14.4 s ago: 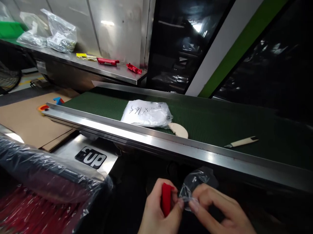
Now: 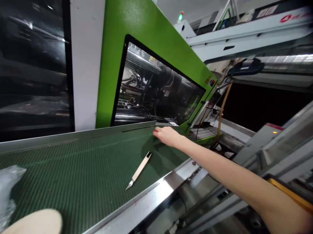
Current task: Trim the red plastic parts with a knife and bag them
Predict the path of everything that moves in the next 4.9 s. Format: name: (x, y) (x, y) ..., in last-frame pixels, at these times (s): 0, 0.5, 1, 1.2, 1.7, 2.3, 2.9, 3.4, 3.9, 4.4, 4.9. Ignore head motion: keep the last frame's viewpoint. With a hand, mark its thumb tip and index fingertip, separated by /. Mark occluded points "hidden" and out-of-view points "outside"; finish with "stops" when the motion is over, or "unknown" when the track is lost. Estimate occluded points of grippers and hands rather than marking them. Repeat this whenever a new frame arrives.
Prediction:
craft knife with cream handle: (140, 170) (140, 170) (140, 170) (144, 174) outside outside hidden hidden hidden hidden hidden
red plastic part: (156, 132) (108, 205) outside hidden hidden hidden hidden hidden hidden hidden hidden
right hand: (157, 142)/(157, 136) (112, 226)/(102, 220) (136, 177)/(129, 177) (143, 175)/(137, 176) outside unknown

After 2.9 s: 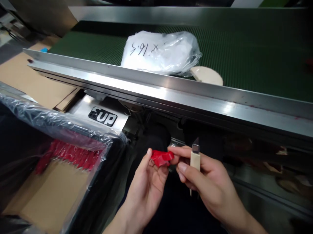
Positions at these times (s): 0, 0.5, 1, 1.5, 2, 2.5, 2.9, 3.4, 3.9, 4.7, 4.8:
craft knife with cream handle: (195, 165) (198, 159) (204, 149) (205, 147) (213, 153) (213, 189) (222, 195) (246, 166) (250, 167) (253, 165) (252, 171)
red plastic part: (162, 158) (163, 155) (169, 168) (171, 178) (175, 183) (174, 169) (176, 161) (187, 187) (188, 187) (198, 200) (194, 198)
left hand: (154, 152)/(160, 152) (150, 144)/(148, 134) (163, 143)/(170, 140) (171, 152)/(180, 148) (178, 155)/(186, 152) (180, 142)/(185, 139) (185, 135)/(186, 135) (241, 192)/(210, 168) (239, 196)/(210, 171) (251, 230)/(241, 201) (241, 215)/(238, 195)
right hand: (179, 161)/(170, 149) (198, 162)/(192, 144) (208, 157)/(199, 141) (212, 159)/(197, 145) (219, 164)/(202, 150) (219, 198)/(194, 186) (250, 206)/(229, 200) (255, 180)/(234, 163) (258, 180)/(239, 164) (261, 180)/(253, 163) (262, 185)/(248, 171)

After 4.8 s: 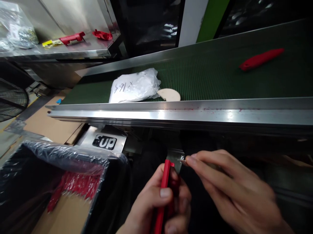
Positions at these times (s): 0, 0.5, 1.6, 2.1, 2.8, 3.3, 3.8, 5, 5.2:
craft knife with cream handle: (208, 164) (205, 169) hidden hidden (224, 148) (170, 167) (176, 169) (178, 212) (182, 203)
red plastic part: (163, 196) (164, 198) (200, 58) (194, 75) stops
red plastic part: (261, 59) (261, 59) (261, 59) (263, 50) (183, 176) (156, 204) (154, 207) (148, 185) (147, 179)
left hand: (170, 193)/(177, 181) (167, 187)/(177, 182) (216, 57)/(211, 48) (274, 49)/(270, 39) (183, 153)/(188, 150) (151, 179)/(158, 173) (148, 182)/(155, 175) (142, 163)/(145, 158) (142, 160)/(144, 156)
right hand: (207, 173)/(187, 162) (203, 179)/(184, 172) unknown

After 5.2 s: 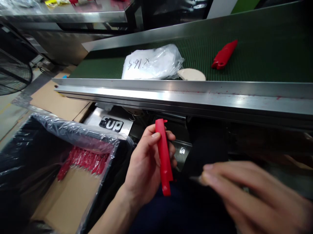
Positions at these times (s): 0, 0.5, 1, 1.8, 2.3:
craft knife with cream handle: (208, 181) (219, 148) (229, 145) (224, 158) (242, 143)
red plastic part: (164, 157) (175, 178) (177, 181) (181, 182) (193, 192)
left hand: (163, 136)/(165, 133) (196, 165)/(183, 154) (201, 179)/(189, 167) (196, 176)/(196, 163) (210, 207)/(208, 187)
right hand: (222, 189)/(199, 179) (216, 157)/(195, 145) (223, 152)/(205, 138) (226, 167)/(204, 156) (230, 156)/(214, 141)

